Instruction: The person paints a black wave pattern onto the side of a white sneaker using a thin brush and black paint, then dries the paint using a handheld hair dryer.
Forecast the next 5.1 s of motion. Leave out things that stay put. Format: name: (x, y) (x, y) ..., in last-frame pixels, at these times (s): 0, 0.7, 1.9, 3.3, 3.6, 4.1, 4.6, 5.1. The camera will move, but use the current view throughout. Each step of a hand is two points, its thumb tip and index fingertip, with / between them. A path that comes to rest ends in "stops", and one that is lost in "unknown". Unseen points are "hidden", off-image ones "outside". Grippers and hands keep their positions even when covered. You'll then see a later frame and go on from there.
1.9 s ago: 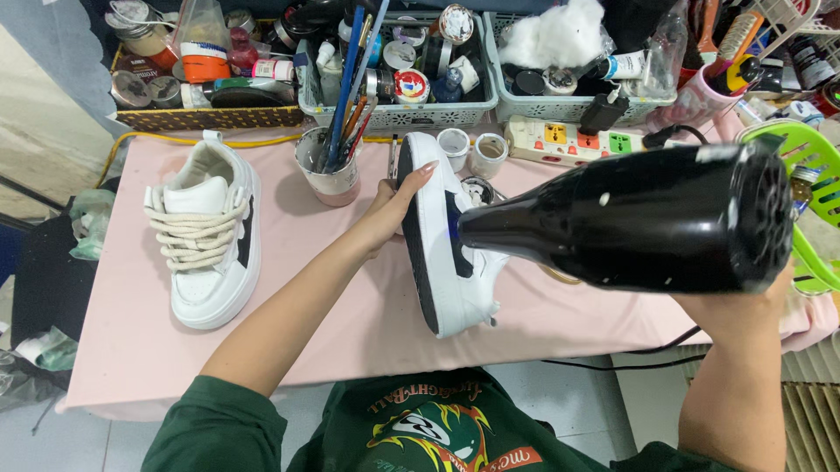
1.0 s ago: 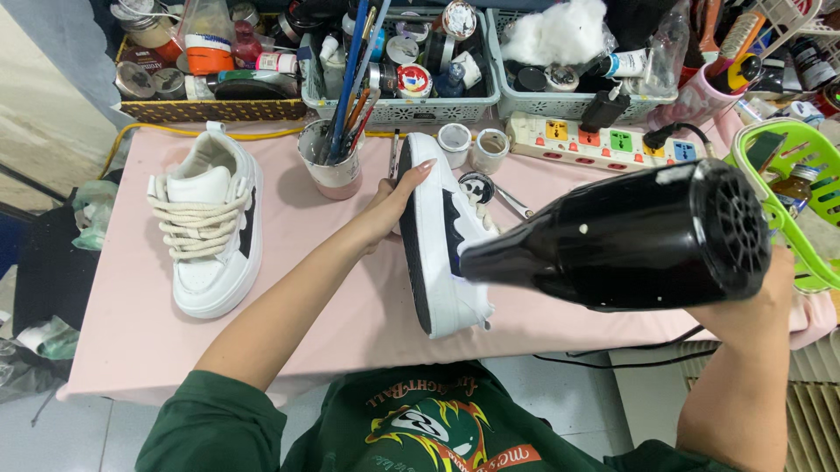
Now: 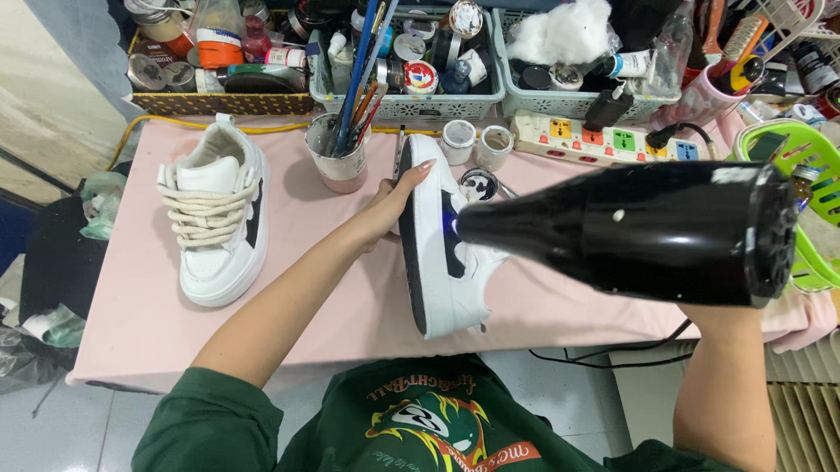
white sneaker with black wave: (444, 236) (447, 242) (444, 243) (442, 239) (443, 238) (441, 235) (442, 236) (411, 239)
black hair dryer: (650, 229) (653, 214) (644, 251) hidden hidden hidden hidden hidden
left hand: (423, 167)/(401, 188) (427, 174)/(407, 190) (423, 176)/(400, 193) (419, 175)/(402, 194) (417, 172)/(401, 193) (415, 173)/(397, 191) (406, 172)/(392, 191) (346, 260)/(353, 239)
right hand: (666, 240)/(697, 205) (645, 241)/(687, 203) (658, 252)/(692, 210) unknown

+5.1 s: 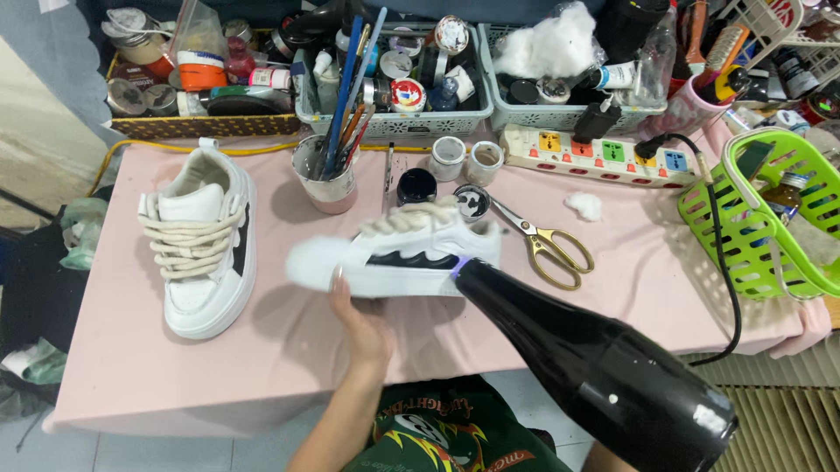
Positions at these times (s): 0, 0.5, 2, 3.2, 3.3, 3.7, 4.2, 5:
black hair dryer: hidden hidden hidden hidden hidden hidden (535, 324) (568, 311)
left hand: (338, 280)/(345, 257) (342, 316)/(349, 288) (352, 305)/(348, 287) stops

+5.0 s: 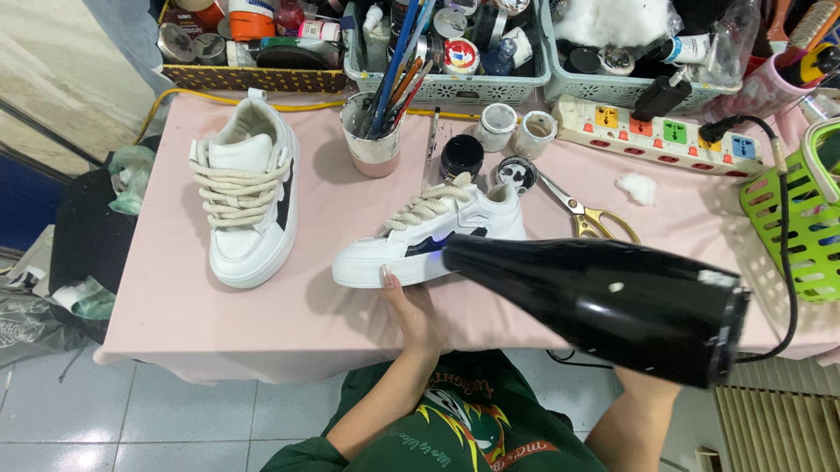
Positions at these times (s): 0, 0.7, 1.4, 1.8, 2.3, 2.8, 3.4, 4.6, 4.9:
black hair dryer: (617, 302) (672, 296) (645, 295) (615, 307) (600, 308) (581, 304) (566, 272) (530, 279) (520, 269)
right hand: (611, 310)/(688, 284) (630, 314)/(704, 295) (621, 315)/(703, 301) (629, 304)/(702, 289) (616, 309)/(672, 296) (609, 302)/(652, 291) (610, 281)/(640, 271) (590, 277)/(615, 270) (581, 275)/(601, 261)

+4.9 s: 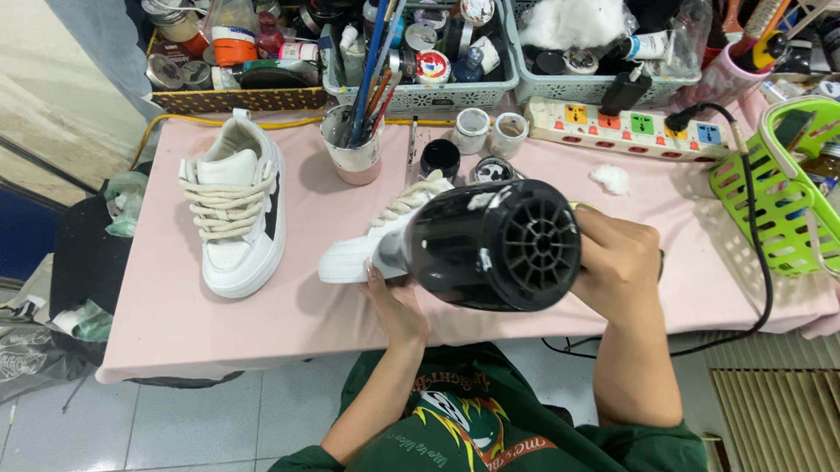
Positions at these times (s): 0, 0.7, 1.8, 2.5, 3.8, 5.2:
white sneaker with black wave: (395, 236) (387, 233) (399, 230) (407, 228) (407, 227) (390, 216)
black hair dryer: (486, 246) (483, 209) (523, 202) (553, 198) (565, 188) (494, 153)
left hand: (370, 267)/(358, 251) (365, 261)/(360, 249) (372, 259)/(362, 247) (372, 259)/(360, 246) (372, 259)/(360, 247) (349, 217)/(358, 210)
right hand: (542, 248)/(556, 231) (532, 247)/(552, 225) (555, 239)/(576, 219) (573, 239)/(597, 222) (580, 230)/(601, 218) (533, 203)/(549, 173)

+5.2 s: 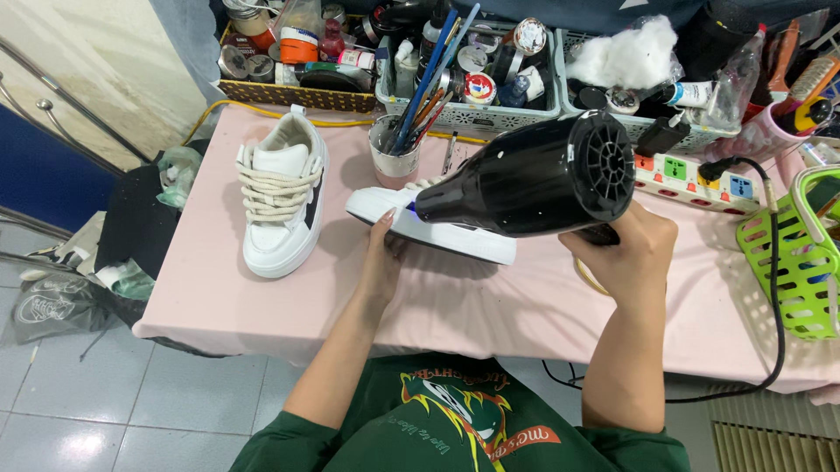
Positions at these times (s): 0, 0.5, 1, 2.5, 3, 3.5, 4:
white sneaker with black wave: (424, 223) (429, 221) (431, 220) (432, 219) (413, 220) (436, 221) (440, 232)
black hair dryer: (538, 178) (567, 170) (594, 188) (587, 223) (508, 211) (639, 205) (735, 211)
left hand: (387, 218)/(393, 212) (386, 218)/(395, 210) (386, 223)/(394, 214) (387, 224)/(393, 215) (387, 223)/(401, 212) (387, 225)/(399, 213) (362, 225)/(391, 212)
right hand: (568, 231)/(589, 204) (587, 224)/(606, 207) (614, 240)/(635, 221) (611, 259)/(640, 251) (560, 233)/(575, 221) (634, 248)/(665, 240) (699, 259)/(732, 257)

